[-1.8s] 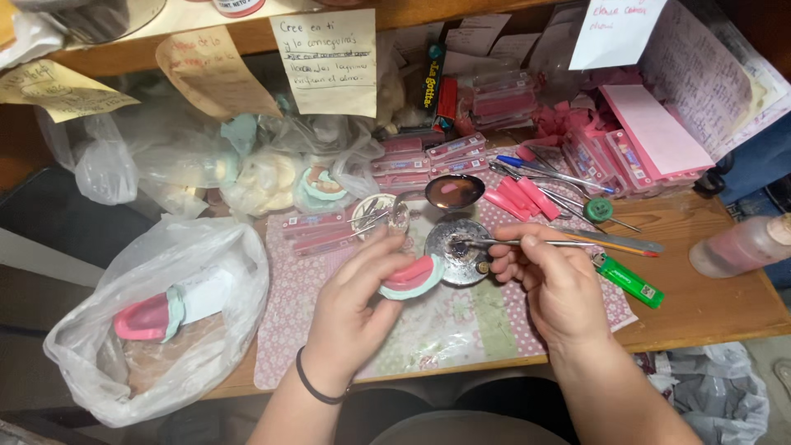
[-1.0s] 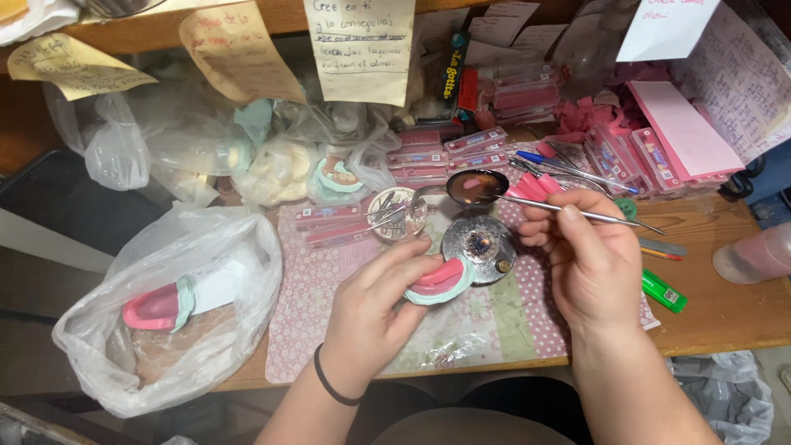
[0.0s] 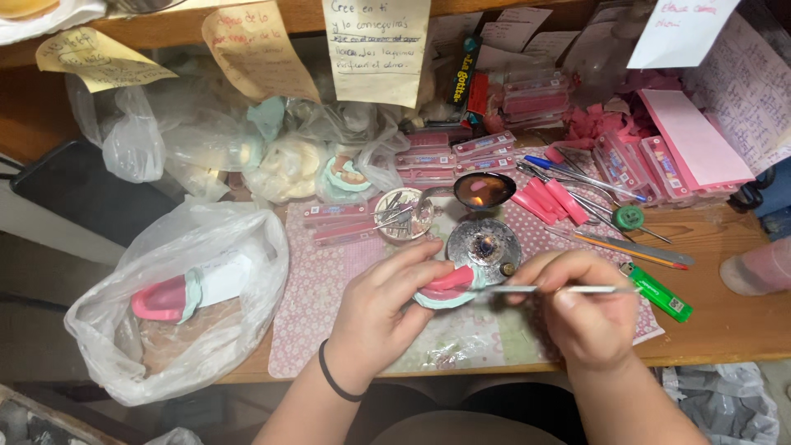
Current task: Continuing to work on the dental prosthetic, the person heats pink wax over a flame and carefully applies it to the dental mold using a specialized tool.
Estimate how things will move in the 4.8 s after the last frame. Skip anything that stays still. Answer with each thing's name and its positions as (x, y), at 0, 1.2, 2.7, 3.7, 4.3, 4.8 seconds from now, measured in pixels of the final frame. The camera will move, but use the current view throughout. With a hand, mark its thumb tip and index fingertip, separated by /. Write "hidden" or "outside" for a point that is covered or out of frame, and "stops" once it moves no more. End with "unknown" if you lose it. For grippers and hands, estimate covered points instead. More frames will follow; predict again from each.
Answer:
mint green dental mold with pink wax rim: (446, 286) (433, 273) (430, 266) stops
slim metal wax spatula: (554, 289) (528, 274) (543, 256) (570, 208) (527, 261) (527, 247)
left hand: (424, 295)/(448, 268) (422, 277)/(427, 254) (417, 275)/(423, 254) (406, 283)/(417, 253) (409, 282)/(422, 254) (413, 280)/(420, 256)
right hand: (554, 293)/(542, 290) (534, 273)/(520, 267) (541, 252)/(529, 250) (572, 205)/(562, 201) (533, 256)/(521, 254) (544, 238)/(529, 238)

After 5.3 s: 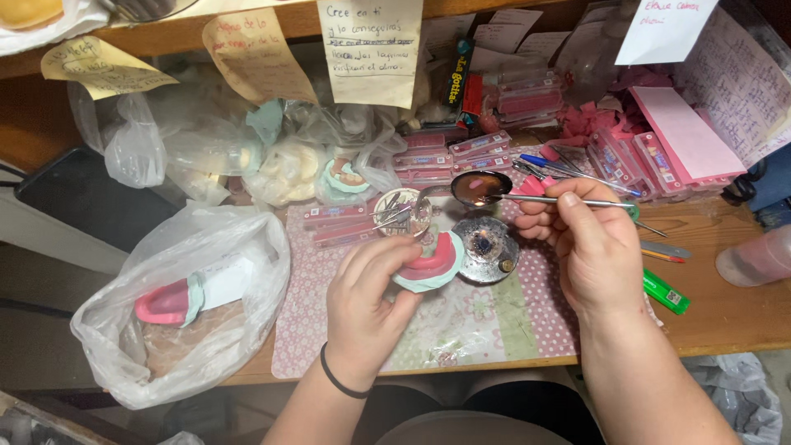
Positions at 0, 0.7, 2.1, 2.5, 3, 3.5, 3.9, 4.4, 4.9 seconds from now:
slim metal wax spatula: (564, 201) (514, 268) (565, 201) (505, 268) (551, 231) (556, 221) (501, 277) (571, 208) (511, 275)
left hand: (418, 278)/(418, 252) (425, 274)/(427, 254) (436, 282)/(416, 254) (428, 279)/(422, 254) (437, 291)/(423, 258) (436, 288)/(421, 254) (433, 286)/(421, 257) (433, 291)/(417, 255) (438, 294)/(426, 259)
right hand: (562, 193)/(554, 193) (519, 267)/(505, 263) (564, 194)/(558, 193) (514, 267)/(500, 262) (566, 225)/(552, 224) (568, 216)/(555, 213) (510, 281)/(495, 272) (565, 201)/(556, 195) (520, 280)/(504, 275)

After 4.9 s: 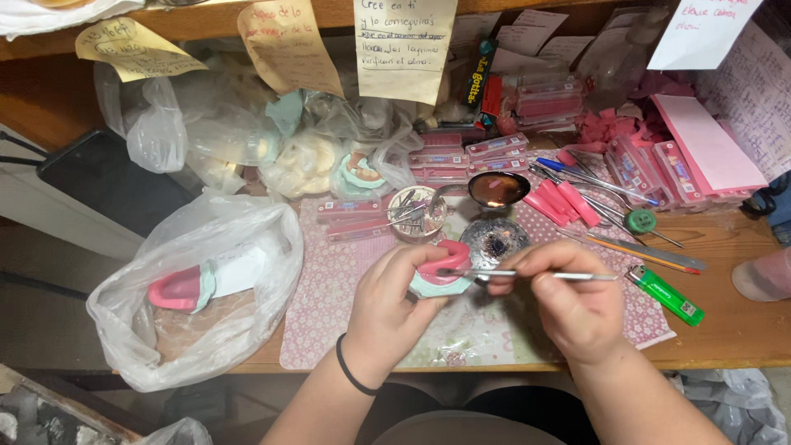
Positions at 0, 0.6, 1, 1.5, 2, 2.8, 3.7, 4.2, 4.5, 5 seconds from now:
mint green dental mold with pink wax rim: (442, 268) (443, 269) (445, 270) (448, 295) (478, 292) (466, 284) stops
slim metal wax spatula: (529, 274) (519, 287) (559, 259) (533, 266) (545, 275) (582, 207) (556, 269) (595, 209) (587, 206) (561, 258)
left hand: (452, 290)/(442, 255) (454, 289)/(444, 260) (452, 288)/(445, 260) (446, 328)/(435, 278) (459, 307)/(462, 259) (446, 286)/(458, 265) (451, 285)/(455, 259) stops
right hand: (539, 279)/(522, 274) (526, 296)/(509, 290) (573, 263)/(556, 257) (494, 336)/(509, 276) (502, 313)/(534, 295) (585, 199)/(565, 194) (570, 268)/(548, 265) (599, 200)/(576, 197) (594, 197)/(573, 196) (572, 252)/(550, 256)

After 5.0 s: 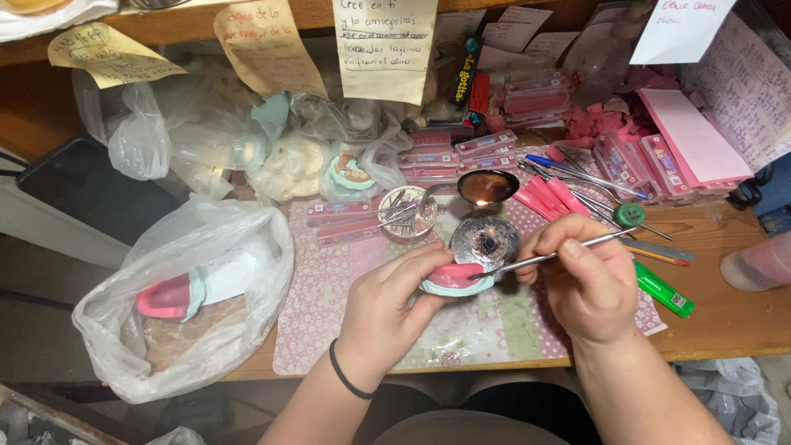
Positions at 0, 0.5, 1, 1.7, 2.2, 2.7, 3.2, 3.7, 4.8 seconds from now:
mint green dental mold with pink wax rim: (457, 278) (458, 280) (460, 283) (458, 280) (459, 281) (451, 276) (453, 280) (458, 282) (426, 258)
slim metal wax spatula: (552, 255) (553, 253) (530, 258) (544, 267) (590, 211) (589, 237) (521, 280) (531, 271) (586, 208)
left hand: (445, 288)/(450, 257) (444, 289)/(451, 259) (451, 291)/(455, 261) (446, 289)/(453, 260) (444, 289)/(451, 262) (437, 283)/(442, 259) (436, 282)/(446, 265) (459, 332)/(413, 215) (444, 296)/(402, 217)
right hand: (563, 248)/(542, 252) (565, 246)/(546, 248) (542, 251)/(525, 252) (552, 264)/(537, 264) (586, 204)/(573, 199) (579, 241)/(555, 226) (477, 317)/(496, 281) (490, 322)/(527, 288) (574, 198)/(560, 194)

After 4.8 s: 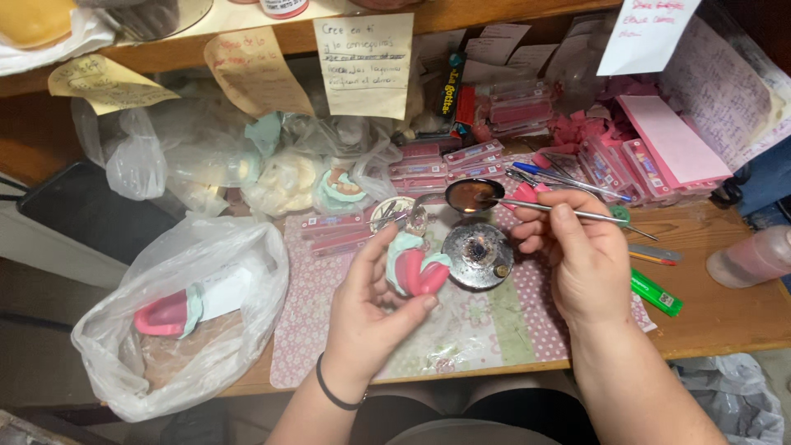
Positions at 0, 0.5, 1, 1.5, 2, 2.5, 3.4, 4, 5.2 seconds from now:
mint green dental mold with pink wax rim: (417, 267) (419, 267) (433, 273) (428, 270) (435, 275) (431, 273) (433, 272) (427, 269) (423, 267)
slim metal wax spatula: (569, 213) (571, 215) (514, 269) (555, 209) (515, 262) (571, 221) (522, 259) (565, 217) (553, 257)
left hand: (435, 303)/(392, 228) (427, 301)/(393, 228) (432, 305)/(420, 246) (428, 304)/(409, 239) (429, 306)/(419, 246) (430, 305)/(411, 241) (427, 308)/(415, 241) (425, 304)/(406, 238) (425, 303)/(402, 237)
right hand: (556, 204)/(543, 201) (569, 205)/(551, 206) (511, 267)/(499, 266) (552, 197)/(539, 198) (518, 259)/(501, 258) (563, 212)/(545, 209) (525, 254)/(513, 253) (560, 207)/(541, 206) (548, 250)/(527, 245)

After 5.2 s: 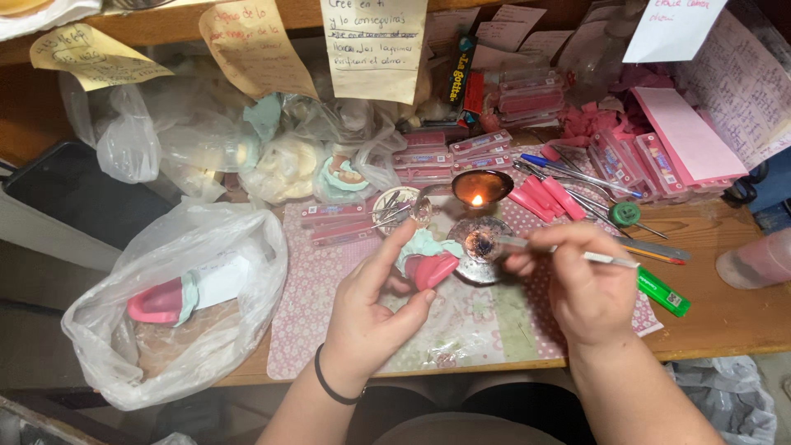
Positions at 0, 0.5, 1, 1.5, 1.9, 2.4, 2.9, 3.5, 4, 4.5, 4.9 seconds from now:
slim metal wax spatula: (566, 252) (583, 227) (517, 289) (521, 286) (520, 289) (561, 219) (518, 274) (509, 307) (518, 283) (579, 247) (573, 228)
left hand: (430, 296)/(408, 227) (425, 291)/(402, 223) (425, 293)/(411, 228) (426, 292)/(406, 227) (428, 292)/(404, 227) (429, 288)/(392, 219) (429, 293)/(398, 224) (428, 292)/(400, 226) (431, 292)/(398, 225) (429, 291)/(392, 222) (429, 291)/(390, 222)
right hand: (561, 246)/(538, 239) (576, 218)/(550, 210) (509, 293)/(490, 280) (521, 293)/(500, 281) (518, 298)/(497, 285) (555, 209)/(539, 207) (522, 279)/(500, 269) (496, 318)/(479, 299) (518, 293)/(500, 280) (564, 237)/(544, 228) (570, 220)/(563, 215)

